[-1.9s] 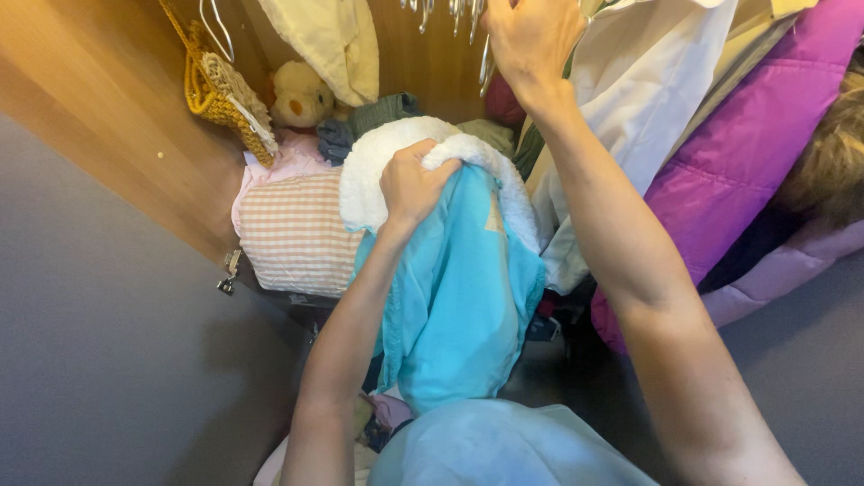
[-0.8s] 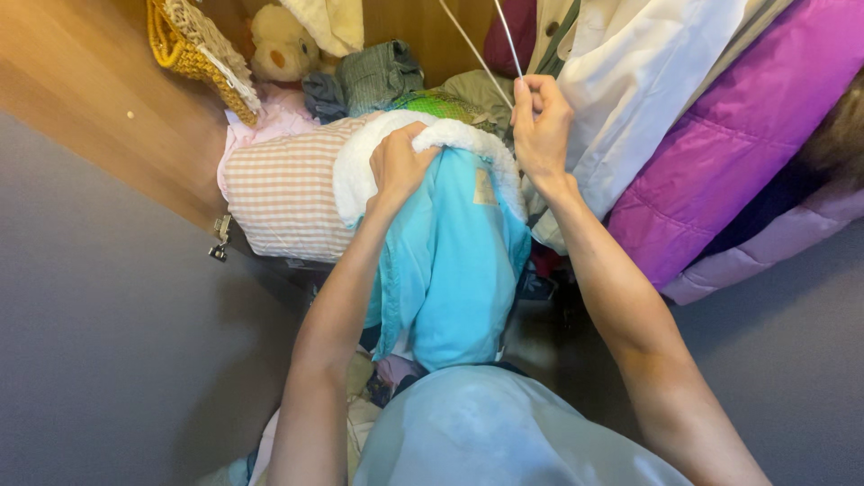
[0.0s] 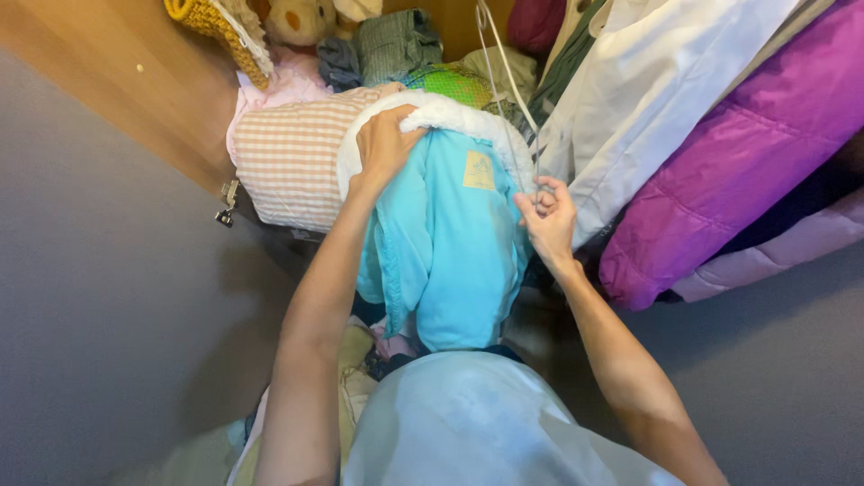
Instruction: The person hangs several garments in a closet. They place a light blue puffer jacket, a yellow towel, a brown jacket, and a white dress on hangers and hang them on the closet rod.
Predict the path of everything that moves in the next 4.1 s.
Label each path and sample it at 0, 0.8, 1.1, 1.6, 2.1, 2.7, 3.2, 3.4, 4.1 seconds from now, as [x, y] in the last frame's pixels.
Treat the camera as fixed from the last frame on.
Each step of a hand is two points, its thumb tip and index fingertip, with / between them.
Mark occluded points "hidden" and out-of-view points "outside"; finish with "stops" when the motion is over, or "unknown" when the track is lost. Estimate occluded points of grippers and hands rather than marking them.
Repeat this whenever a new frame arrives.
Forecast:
light blue puffer jacket with white fur collar: [445, 216] [430, 227] [432, 199] [369, 205] [372, 199] [363, 183] [317, 192] [303, 212] [284, 255]
metal wire hanger: [513, 115] [509, 228] [531, 190] [409, 156] [358, 137] [298, 102] [235, 134] [245, 168] [305, 192]
left hand: [427, 125]/[423, 113] [487, 187]/[489, 173] [451, 198]/[451, 131] [325, 140]/[286, 126] [265, 145]/[253, 128] [245, 161]/[218, 127] [192, 153]/[136, 152] [207, 170]/[138, 149] [196, 210]/[188, 189]
right hand: [522, 189]/[535, 177] [475, 208]/[497, 169] [491, 177]/[491, 163] [475, 138]/[480, 115] [477, 126]/[484, 89] [483, 101]/[465, 28] [274, 152]/[219, 52] [178, 165]/[172, 121] [302, 192]/[305, 200]

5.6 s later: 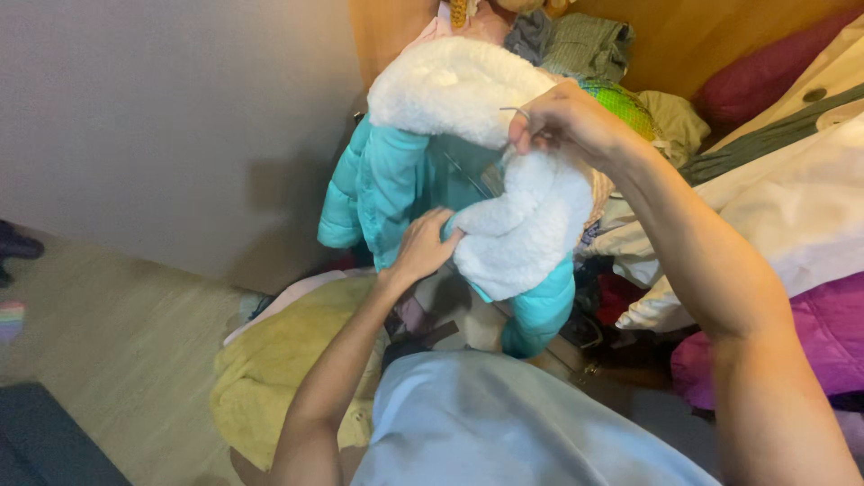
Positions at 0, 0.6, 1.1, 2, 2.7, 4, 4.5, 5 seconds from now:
light blue puffer jacket with white fur collar: [459, 189] [490, 177] [541, 173] [652, 243] [742, 308] [845, 211] outside [768, 217]
metal wire hanger: [493, 155] [534, 158] [575, 145] [774, 227] outside hidden hidden hidden
left hand: [460, 228]/[453, 213] [452, 117]/[460, 88] [600, 258]/[591, 226] [689, 95]/[703, 50] [780, 196]/[788, 98] outside outside outside
right hand: [521, 126]/[513, 138] [560, 98]/[567, 114] [618, 54]/[613, 83] outside outside unknown

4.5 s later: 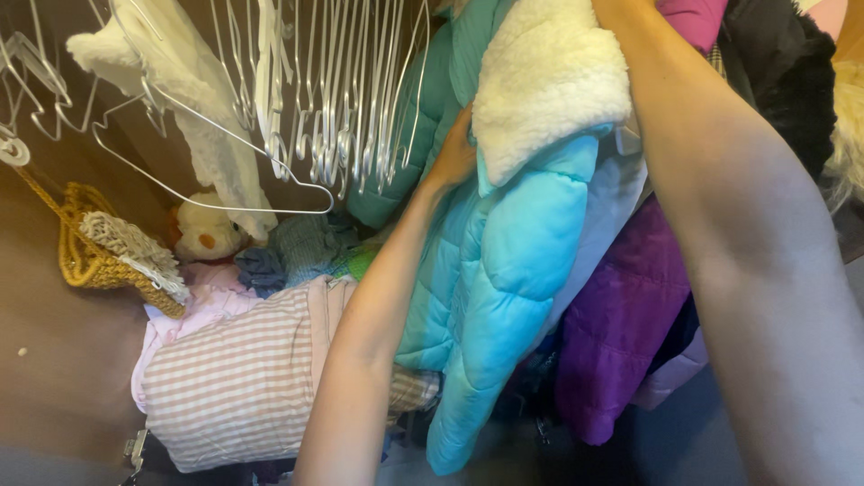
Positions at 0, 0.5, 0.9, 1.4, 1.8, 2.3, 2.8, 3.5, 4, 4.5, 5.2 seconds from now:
light blue puffer jacket with white fur collar: [506, 229] [485, 271] [499, 234] [496, 250] [467, 269] [486, 275] [490, 294] [484, 308] [478, 315] [474, 317] [470, 321]
left hand: [501, 136]/[484, 91] [483, 190]/[463, 149] [446, 271]/[406, 225] [355, 321]/[353, 308] [298, 368]/[299, 351] [362, 393]/[352, 393] [390, 389]/[407, 379] [377, 388]/[387, 400] [399, 398]/[407, 399] [390, 400]/[396, 400] [391, 401]/[392, 396]

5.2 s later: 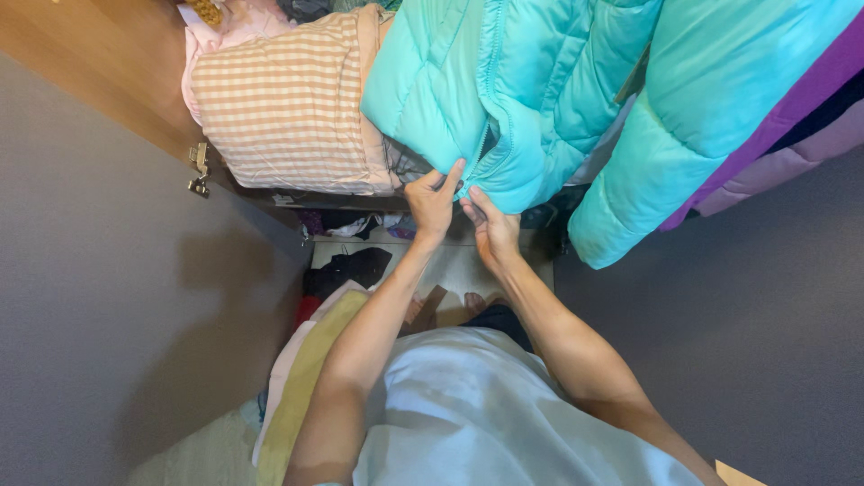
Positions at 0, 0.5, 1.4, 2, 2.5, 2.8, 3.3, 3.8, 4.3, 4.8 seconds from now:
light blue puffer jacket with white fur collar: [574, 88] [574, 93] [583, 80] [581, 77] [570, 68] [565, 62] [572, 62] [568, 67] [565, 69] [561, 72]
left hand: [461, 163]/[461, 162] [462, 163]/[460, 164] [462, 175]/[463, 167] [441, 174]/[444, 166] [426, 175]/[432, 174] [430, 173]/[436, 176] [437, 175]/[441, 173] [444, 167]/[445, 169] [443, 172]/[449, 175] [443, 173]/[449, 176]
right hand: [474, 191]/[478, 180] [473, 190]/[477, 181] [476, 184]/[486, 174] [459, 190]/[452, 192] [439, 188]/[439, 177] [444, 176]/[451, 174] [447, 174]/[452, 171] [450, 160]/[461, 162] [451, 174]/[458, 169] [461, 173]/[467, 175]

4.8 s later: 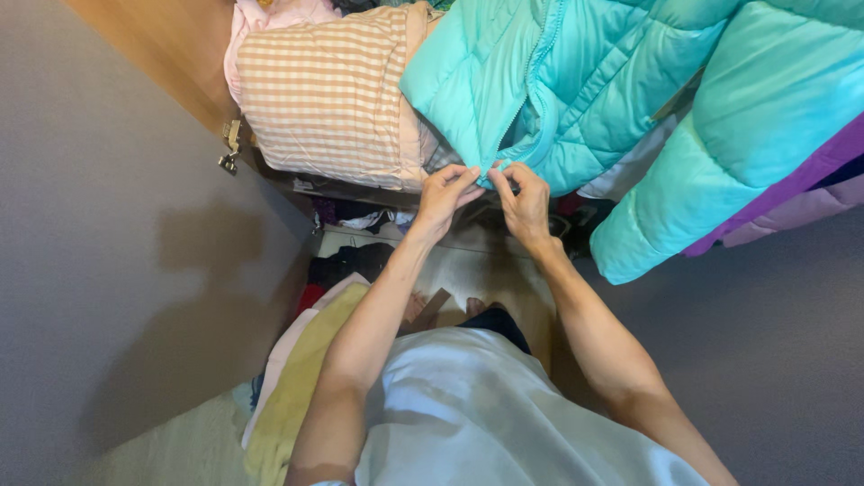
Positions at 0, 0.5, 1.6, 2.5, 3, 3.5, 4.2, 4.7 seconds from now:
light blue puffer jacket with white fur collar: [607, 88] [609, 88] [606, 92] [618, 85] [673, 16] [702, 12] outside outside
left hand: [472, 171]/[477, 175] [473, 165]/[474, 168] [467, 172]/[465, 175] [453, 158]/[448, 163] [557, 60]/[524, 17] [597, 30]/[598, 16] outside outside

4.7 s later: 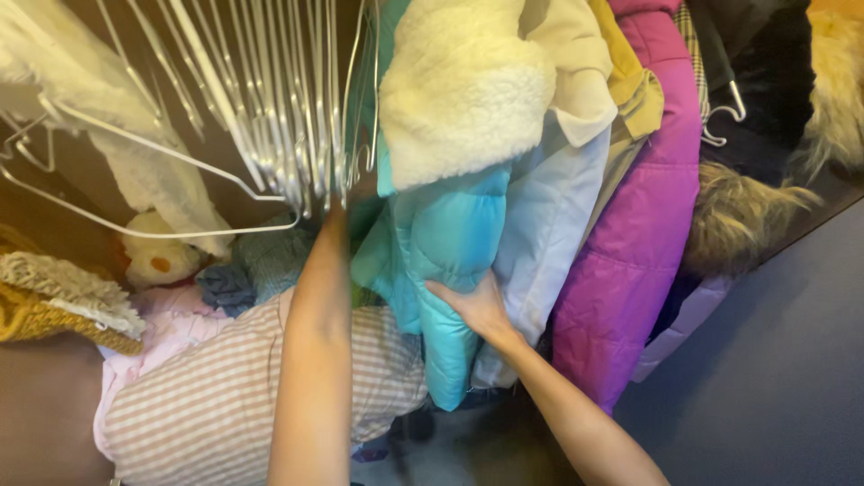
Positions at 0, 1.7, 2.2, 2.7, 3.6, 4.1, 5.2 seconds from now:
light blue puffer jacket with white fur collar: [448, 223] [428, 214] [448, 184] [468, 214] [426, 301] stops
left hand: [385, 195]/[336, 161] [446, 161]/[411, 136] [450, 148]/[424, 128] [449, 168]/[435, 148] outside/[309, 485] outside outside
right hand: [432, 285]/[460, 249] [515, 202]/[527, 160] outside [462, 95]/[451, 73] outside outside outside

